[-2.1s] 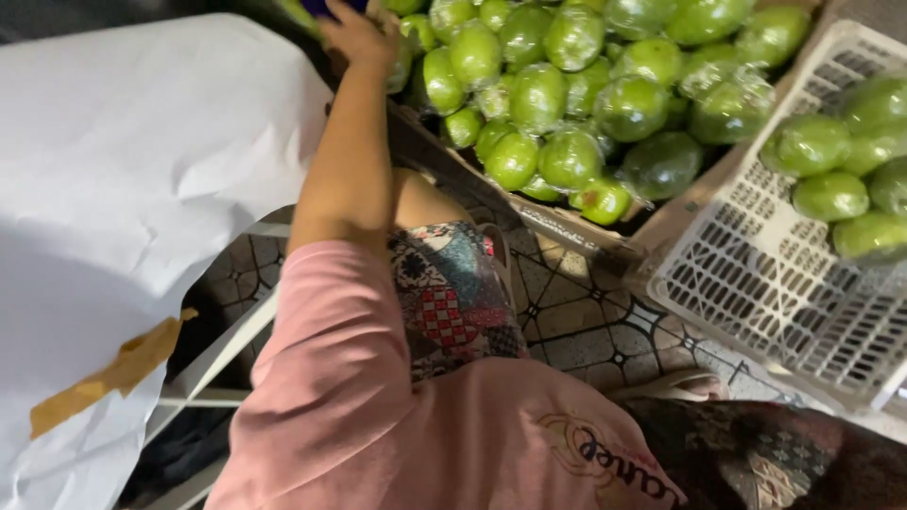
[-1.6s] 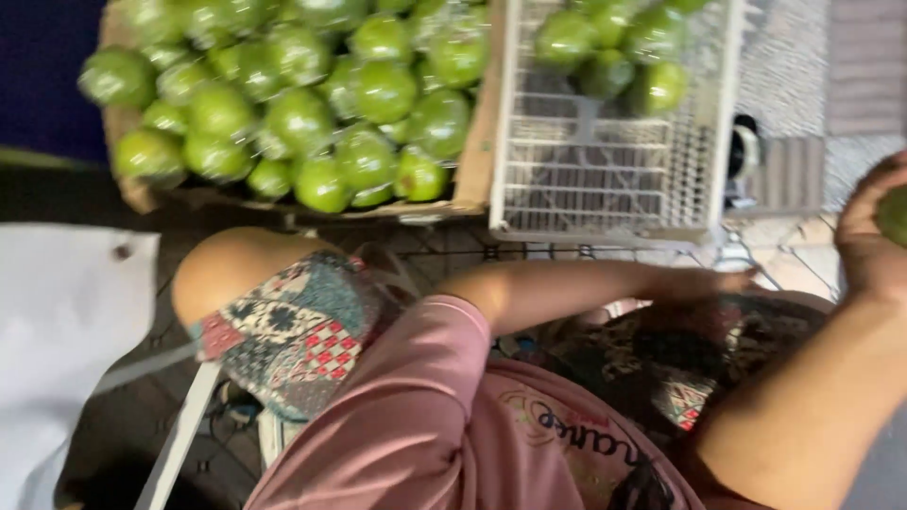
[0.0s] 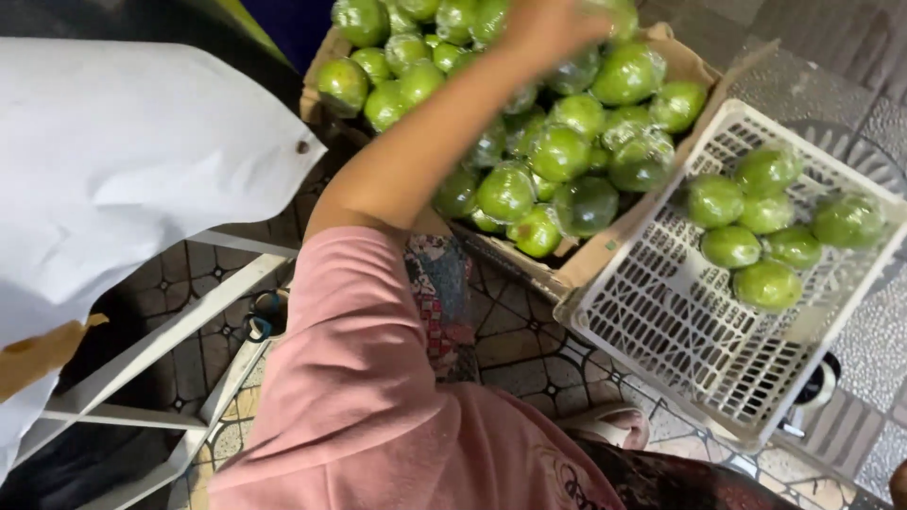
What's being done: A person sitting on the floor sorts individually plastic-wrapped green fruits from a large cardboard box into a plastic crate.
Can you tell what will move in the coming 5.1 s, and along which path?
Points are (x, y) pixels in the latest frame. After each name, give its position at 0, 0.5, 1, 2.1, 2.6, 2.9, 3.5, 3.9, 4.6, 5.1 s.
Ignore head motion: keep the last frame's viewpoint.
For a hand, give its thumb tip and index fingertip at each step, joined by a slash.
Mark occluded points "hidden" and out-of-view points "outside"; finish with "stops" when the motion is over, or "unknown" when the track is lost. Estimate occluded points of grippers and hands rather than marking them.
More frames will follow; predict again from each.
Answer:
large dark green wrapped fruit: hidden hidden outside outside outside outside outside (906, 460) (872, 436) outside
bright green wrapped fruit: (767, 285) (767, 285) (767, 285) (836, 269) (693, 131) (667, 120) stops
green wrapped fruit: (767, 170) (767, 170) (767, 170) (767, 170) (767, 170) (767, 170) (754, 186) (776, 140) (441, 36) (431, 61)
oval green wrapped fruit: (609, 17) (461, 55) (365, 80) stops
left hand: (656, 52)/(648, 30) (401, 42)/(378, 22) (630, 104)/(629, 76) (811, 258)/(856, 240) (699, 170)/(712, 100) (773, 202)/(806, 142) (752, 218)/(761, 158) (760, 199)/(788, 103) (474, 69)/(448, 7) (691, 258)/(771, 235)

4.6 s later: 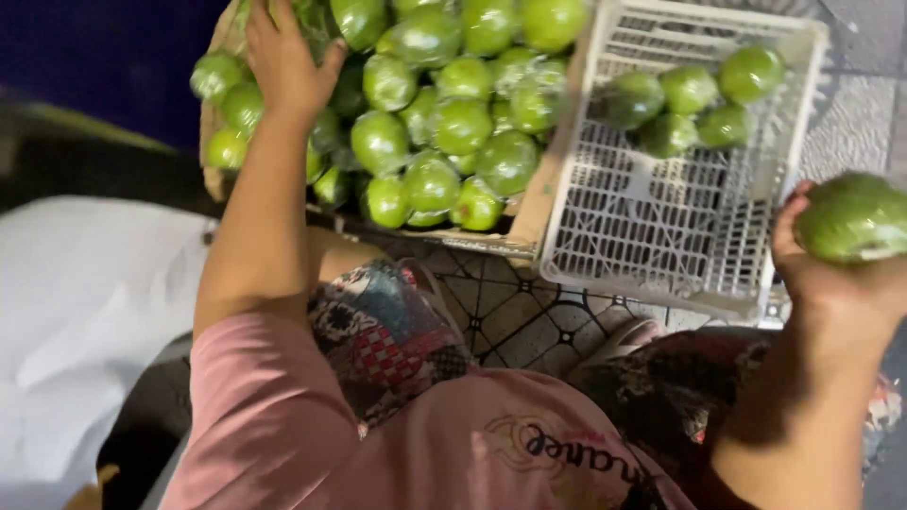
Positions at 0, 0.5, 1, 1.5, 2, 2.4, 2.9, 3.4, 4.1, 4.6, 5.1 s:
large dark green wrapped fruit: (853, 218) outside outside outside (725, 235) (666, 242) (664, 251) (662, 260) (662, 260) hidden hidden
light green wrapped fruit: (667, 135) (667, 135) (667, 135) (667, 135) (667, 135) (667, 135) (671, 129) (690, 104) (562, 199) (579, 208) (557, 191)
green wrapped fruit: (300, 28) (303, 60) stops
round green wrapped fruit: (629, 99) (629, 99) (642, 84) (517, 29) (500, 48) (488, 55) stops
left hand: (344, 46)/outside (641, 134)/(706, 75) (668, 66)/(656, 64) (532, 82)/outside (521, 99)/(519, 2) (562, 275)/(597, 237) (586, 282)/(607, 258) (577, 226)/(588, 185) (543, 152)/(586, 175) (569, 168)/(598, 174) (543, 141)/(576, 170)
right hand: (894, 211)/(859, 185) outside outside outside/(896, 181) (658, 245)/(664, 225) (636, 266)/(664, 244) (650, 128)/(696, 117) (671, 99)/(724, 74) (674, 193)/(679, 162) (644, 209)/(630, 227) (613, 219)/(617, 211)

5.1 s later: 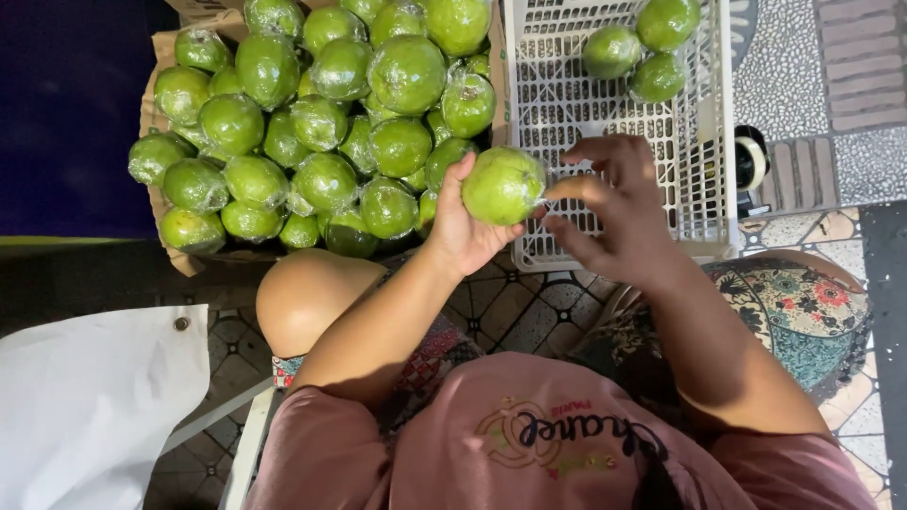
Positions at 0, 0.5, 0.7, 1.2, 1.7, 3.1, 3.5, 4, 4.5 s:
light green wrapped fruit: (503, 186) (508, 187) (511, 188) (499, 181) (491, 182) (509, 197) (534, 212) (547, 227) (542, 217)
left hand: (473, 145)/(515, 162) (477, 156)/(509, 156) (482, 164)/(509, 153) (465, 147)/(506, 156) (464, 158)/(486, 148) (493, 184)/(499, 149) (561, 241)/(523, 195) (521, 200)/(560, 200) (532, 239)/(553, 187)
right hand: (554, 205)/(555, 197) (557, 192)/(572, 187) (559, 193)/(567, 195) (592, 163)/(591, 169) (573, 165)/(569, 184) (573, 165)/(573, 173) (572, 160)/(569, 162) (594, 176)/(579, 191) (594, 169)/(588, 185)

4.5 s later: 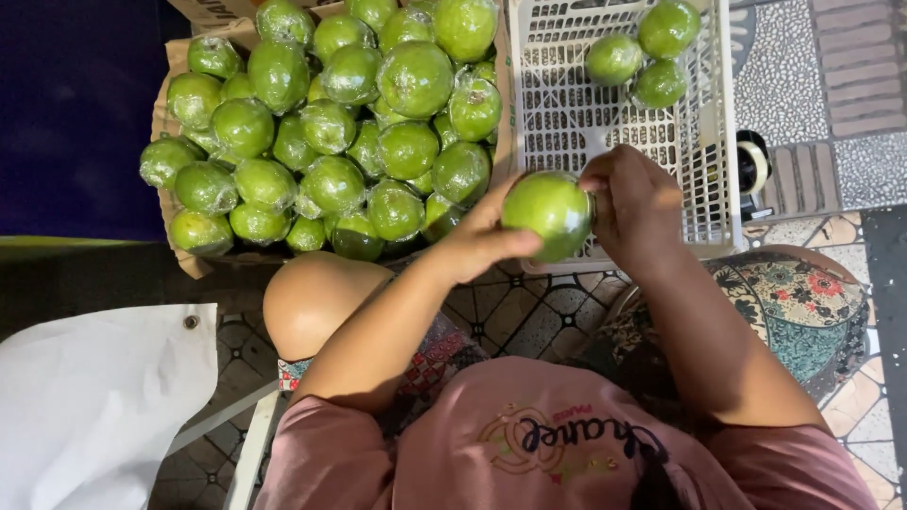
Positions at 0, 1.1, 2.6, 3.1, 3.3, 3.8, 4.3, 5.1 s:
light green wrapped fruit: (546, 215) (531, 209) (574, 237) (565, 232) (563, 232) (561, 228) (541, 223) (588, 271)
left hand: (536, 238)/(556, 187) (546, 257)/(524, 170) (587, 265)/(587, 206) (574, 261)/(565, 197) (572, 261)/(564, 198) (572, 259)/(563, 192) (560, 253)/(549, 189) (597, 314)/(613, 249)
right hand: (596, 171)/(590, 187) (577, 200)/(568, 194) (787, 197)/(788, 194) (752, 192)/(749, 197) (754, 192)/(751, 197) (731, 210)/(731, 213) (794, 167)/(792, 166) (643, 267)/(639, 226)

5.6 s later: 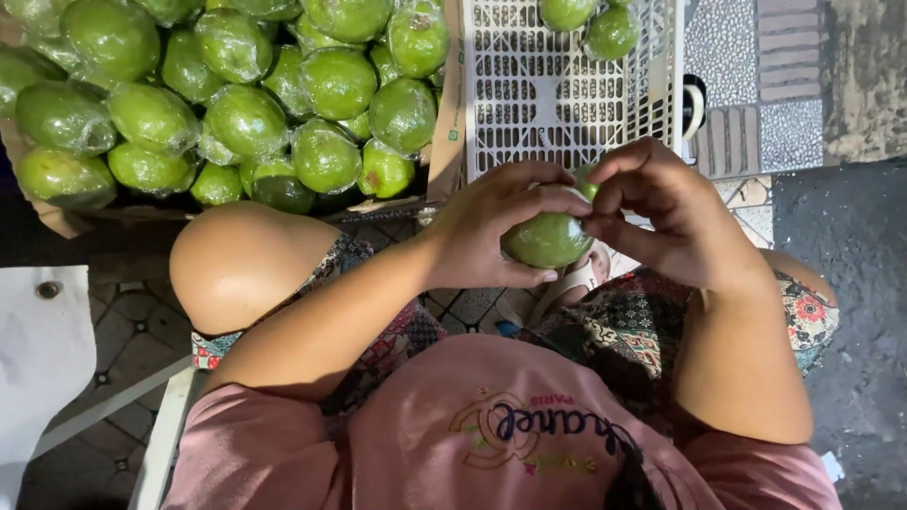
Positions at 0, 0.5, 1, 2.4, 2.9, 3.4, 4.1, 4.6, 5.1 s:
light green wrapped fruit: (547, 231) (551, 237) (534, 165) (514, 149) (513, 158) (521, 149) (496, 141) (489, 129) (490, 127)
left hand: (552, 274)/(576, 207) (539, 278)/(584, 245) (503, 140)/(536, 135) (478, 120)/(508, 138) (487, 125)/(510, 151) (493, 110)/(514, 126) (477, 111)/(473, 116) (454, 102)/(482, 115) (489, 121)/(450, 95)
right hand: (591, 229)/(592, 182) (592, 228)/(582, 189) (596, 130)/(570, 120) (572, 153)/(563, 153) (554, 158)/(538, 154) (592, 157)/(583, 166) (558, 179)/(567, 157) (560, 184)/(564, 187) (538, 171)/(576, 193)

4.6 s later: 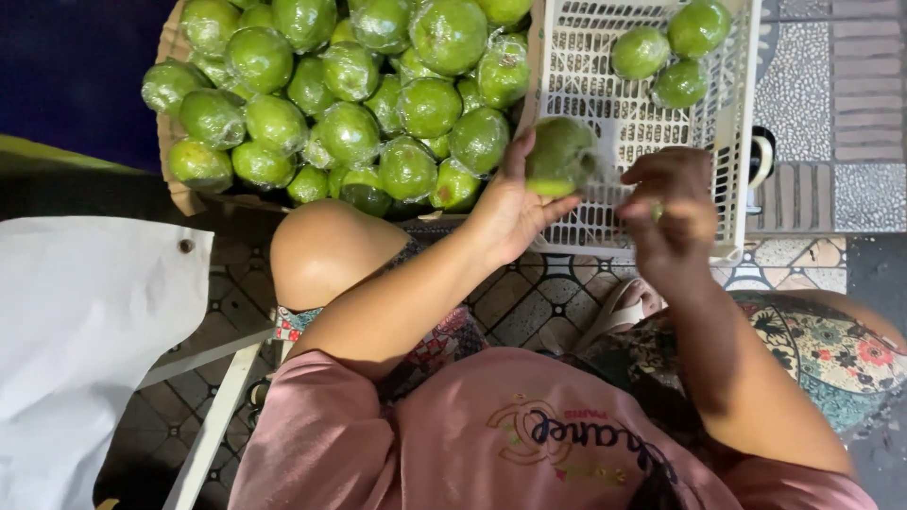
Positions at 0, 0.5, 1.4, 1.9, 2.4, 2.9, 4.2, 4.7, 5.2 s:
light green wrapped fruit: (558, 156) (561, 152) (574, 172) (569, 158) (575, 178) (590, 221) (624, 219) (605, 208) (611, 203)
left hand: (531, 129)/(552, 145) (563, 144)/(527, 124) (579, 207)/(537, 121) (560, 164)/(550, 119) (553, 153)/(580, 159) (569, 175)/(594, 201) (603, 173)/(601, 178) (587, 151)/(582, 163) (587, 155)/(580, 171)
right hand: (622, 207)/(625, 211) (601, 195)/(636, 218) (630, 188)/(623, 207) (691, 187)/(698, 166) (646, 184)/(651, 202) (656, 205)/(656, 208) (646, 214)/(623, 171) (578, 262)/(637, 164) (620, 233)/(639, 160)

